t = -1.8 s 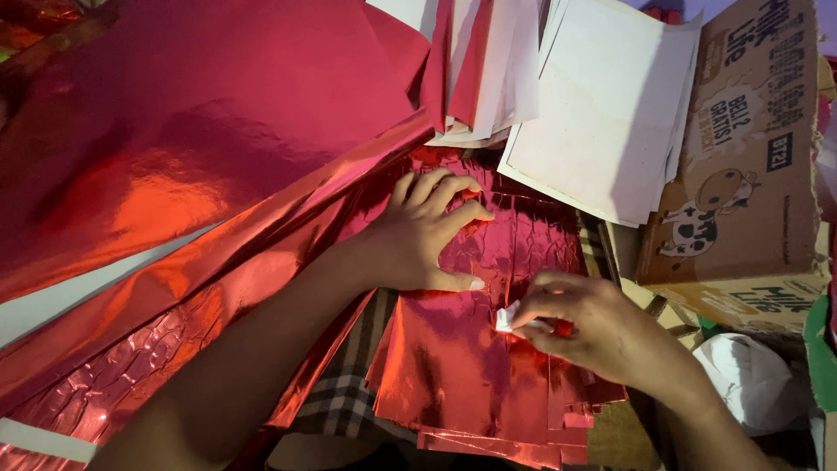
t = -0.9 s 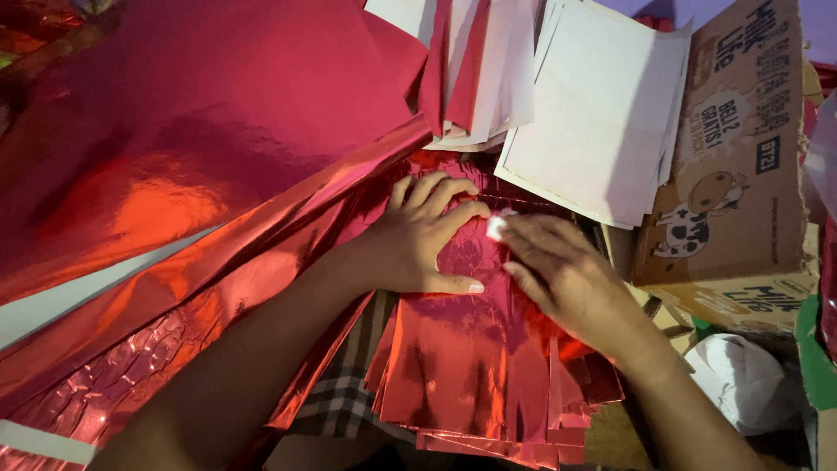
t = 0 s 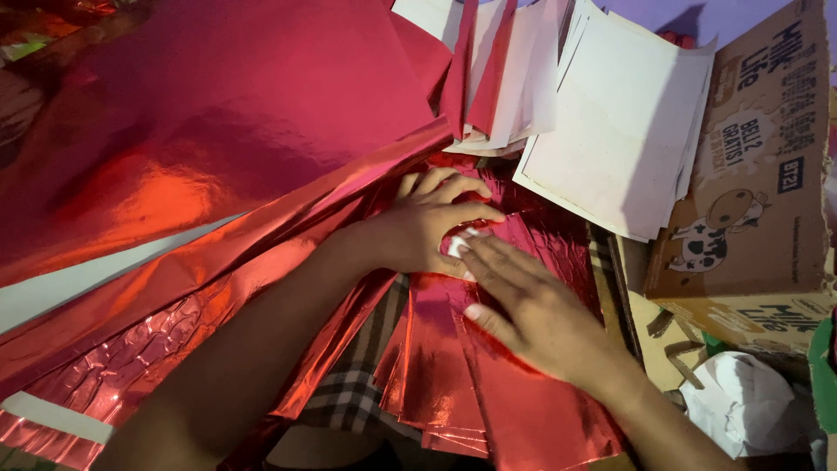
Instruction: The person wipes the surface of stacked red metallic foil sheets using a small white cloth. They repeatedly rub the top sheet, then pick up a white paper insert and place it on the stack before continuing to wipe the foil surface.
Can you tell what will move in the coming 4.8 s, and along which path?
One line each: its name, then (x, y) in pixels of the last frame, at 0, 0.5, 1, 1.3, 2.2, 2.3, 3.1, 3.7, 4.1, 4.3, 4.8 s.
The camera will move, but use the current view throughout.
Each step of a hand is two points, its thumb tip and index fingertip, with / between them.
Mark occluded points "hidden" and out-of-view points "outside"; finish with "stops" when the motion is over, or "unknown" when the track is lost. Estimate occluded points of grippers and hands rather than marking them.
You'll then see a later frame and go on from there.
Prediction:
small white cloth: (458, 245) (461, 242) (509, 229) (491, 247) (517, 252) (473, 283) (503, 297) (487, 320) (511, 291) (508, 316) (483, 289)
red foil sheet: (526, 351) (523, 354) (501, 340) (502, 337) (510, 328) (509, 324) (490, 328) (481, 322) (485, 315) stops
left hand: (475, 278)/(494, 220) (480, 286)/(495, 225) (468, 229)/(496, 216) (468, 228)/(503, 231) (447, 226)/(506, 225) (453, 229)/(505, 229) (489, 262)/(510, 225) (487, 252)/(512, 220) (487, 253)/(511, 223) (492, 276)/(513, 220) (486, 276)/(513, 220)
right hand: (463, 316)/(457, 262) (474, 300)/(464, 251) (509, 287)/(509, 238) (503, 294)/(489, 245) (527, 288)/(514, 262) (490, 312)/(478, 293) (520, 321)/(496, 306) (512, 335)/(493, 326) (527, 317)/(505, 302) (523, 336)/(511, 332) (495, 319)/(477, 299)

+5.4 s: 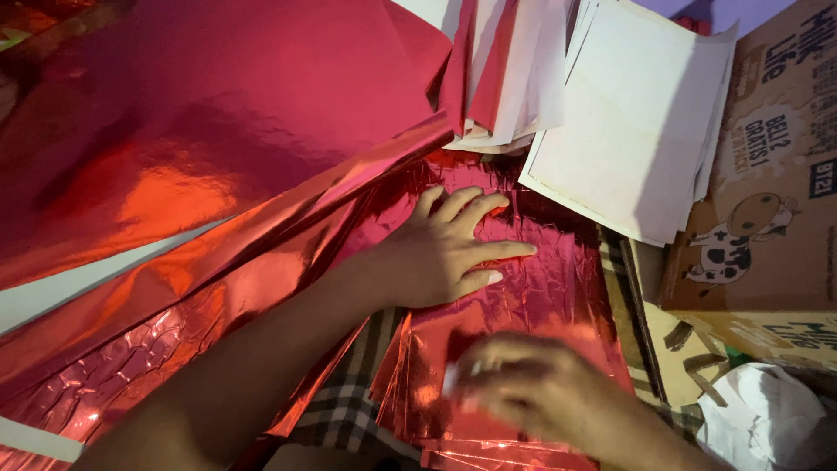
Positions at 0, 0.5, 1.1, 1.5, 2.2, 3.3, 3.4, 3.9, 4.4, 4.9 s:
small white cloth: (452, 381) (529, 424) (541, 280) (531, 261) (525, 231) (449, 271) (445, 298) (433, 371) (479, 359) (477, 394)
red foil sheet: (494, 327) (494, 327) (494, 327) (494, 327) (488, 338) (494, 344) (499, 346) (494, 340) (496, 326) (497, 328)
left hand: (497, 276)/(530, 250) (494, 278)/(530, 252) (494, 280)/(526, 248) (498, 289)/(517, 221) (459, 232)/(503, 192) (462, 258)/(501, 204) (437, 233)/(504, 207) (489, 257)/(509, 230) (487, 280)/(509, 228) (489, 280)/(519, 239)
right hand: (463, 405)/(453, 411) (531, 437)/(529, 444) (552, 309)/(532, 293) (550, 298)/(525, 262) (525, 287)/(521, 227) (459, 340)/(450, 273) (462, 344)/(444, 304) (445, 404)/(415, 383) (498, 389)/(476, 372) (496, 418)/(486, 418)

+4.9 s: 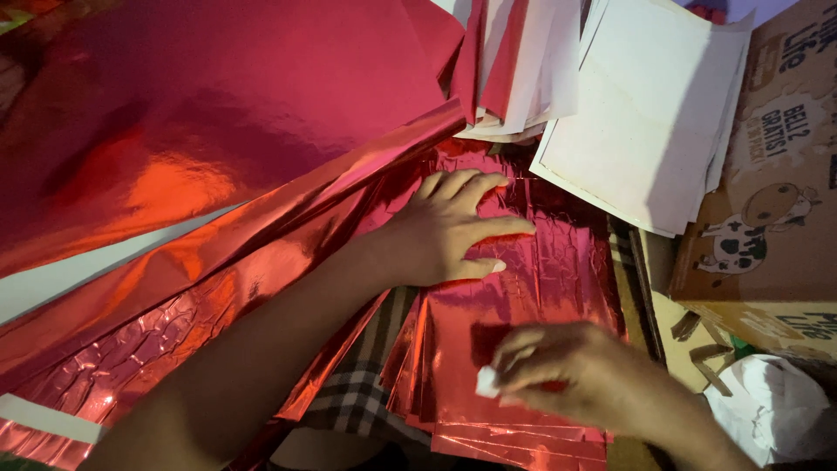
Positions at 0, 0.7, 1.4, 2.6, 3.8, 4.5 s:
small white cloth: (488, 381) (468, 370) (558, 360) (539, 270) hidden (719, 294)
red foil sheet with white back: (638, 116) (638, 116) (638, 116) (638, 116) (648, 108) (562, 246)
left hand: (500, 268)/(531, 228) (495, 303)/(543, 280) (508, 319)/(544, 277) (509, 323)/(549, 241) (515, 323)/(544, 258) (507, 314)/(530, 247)
right hand: (506, 404)/(497, 403) (484, 390)/(468, 382) (554, 361)/(563, 369) (549, 295)/(538, 276) (611, 233)/(602, 201) (655, 286)/(661, 275)

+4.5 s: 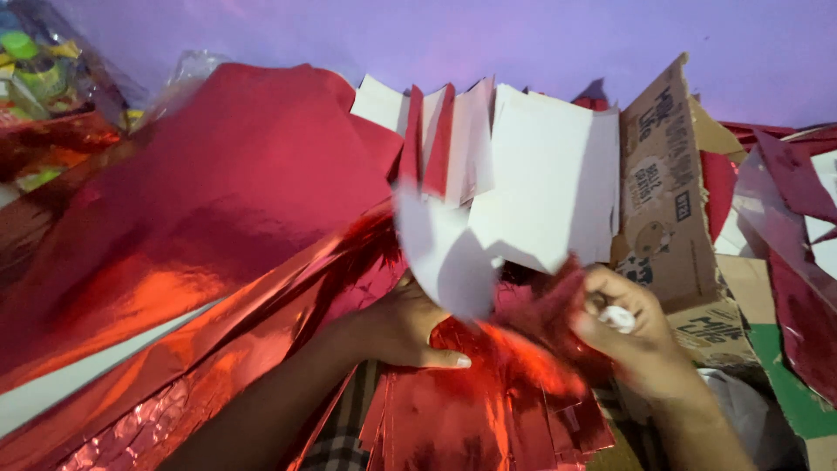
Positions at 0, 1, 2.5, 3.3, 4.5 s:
small white cloth: (617, 318) (501, 310) (479, 332) (478, 287) (473, 286)
red foil sheet with white back: (494, 298) (450, 399) (472, 376) (485, 383) (485, 374)
left hand: (465, 366)/(480, 305) (458, 342)/(477, 287) (459, 351)/(468, 262) (446, 330)/(465, 280) (428, 327)/(468, 265)
right hand: (570, 319)/(574, 310) (503, 326)/(484, 298) (488, 349)/(461, 314) (477, 346)/(467, 285) (481, 333)/(472, 288)

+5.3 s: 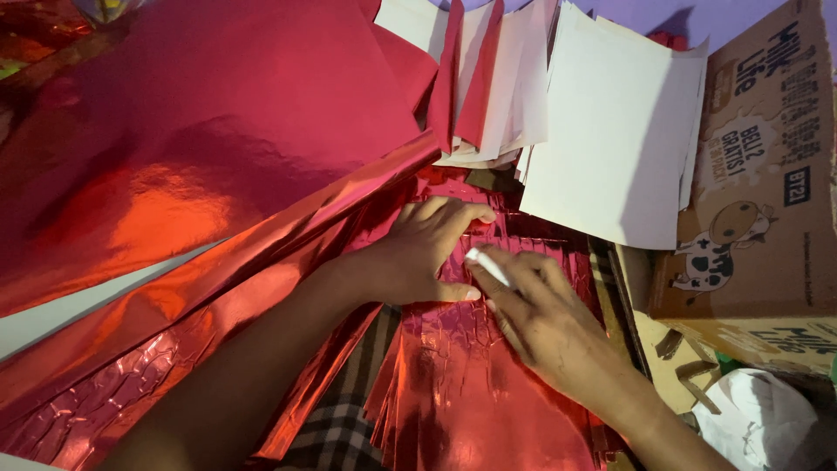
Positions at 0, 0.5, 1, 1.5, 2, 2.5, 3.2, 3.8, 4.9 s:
small white cloth: (485, 264) (464, 256) (513, 248) (457, 268) (470, 266) (483, 293) (523, 274) (528, 281) (450, 328)
red foil sheet with white back: (494, 361) (490, 364) (480, 368) (484, 371) (486, 372) (485, 366) (498, 372) (498, 370) (476, 360)
left hand: (470, 299)/(492, 225) (468, 291)/(494, 230) (479, 298)/(493, 245) (473, 301)/(494, 252) (467, 296)/(506, 237) (469, 295)/(505, 252) (470, 261)/(501, 259) (461, 259)/(496, 258) (485, 287)/(508, 249)
right hand: (497, 311)/(470, 262) (462, 330)/(452, 270) (527, 297)/(507, 253) (467, 322)/(457, 274) (482, 329)/(477, 269) (497, 328)/(485, 293) (539, 299)/(523, 274) (540, 298)/(533, 276) (470, 362)/(464, 349)

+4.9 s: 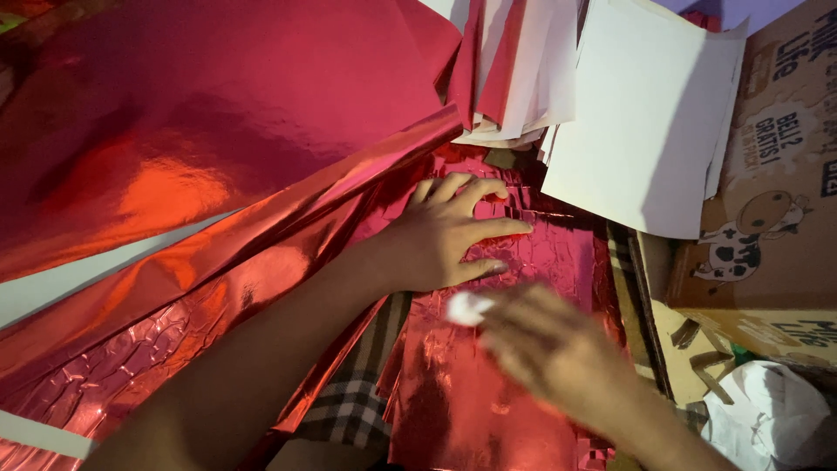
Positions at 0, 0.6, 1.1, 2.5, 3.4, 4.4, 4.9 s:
small white cloth: (467, 309) (464, 394) (518, 362) (491, 414) (459, 385) hidden hidden
red foil sheet with white back: (489, 343) (491, 339) (501, 335) (515, 332) stops
left hand: (502, 269)/(527, 232) (503, 303)/(530, 225) (504, 294)/(530, 214) (499, 299)/(544, 266) (499, 297)/(540, 258) (504, 306)/(529, 254) (502, 305)/(532, 252)
right hand: (486, 344)/(480, 331) (477, 437)/(453, 399) (538, 379)/(527, 376) (510, 424)/(488, 423) (471, 396)/(458, 388) (591, 255)/(576, 228) (639, 287)/(586, 219)

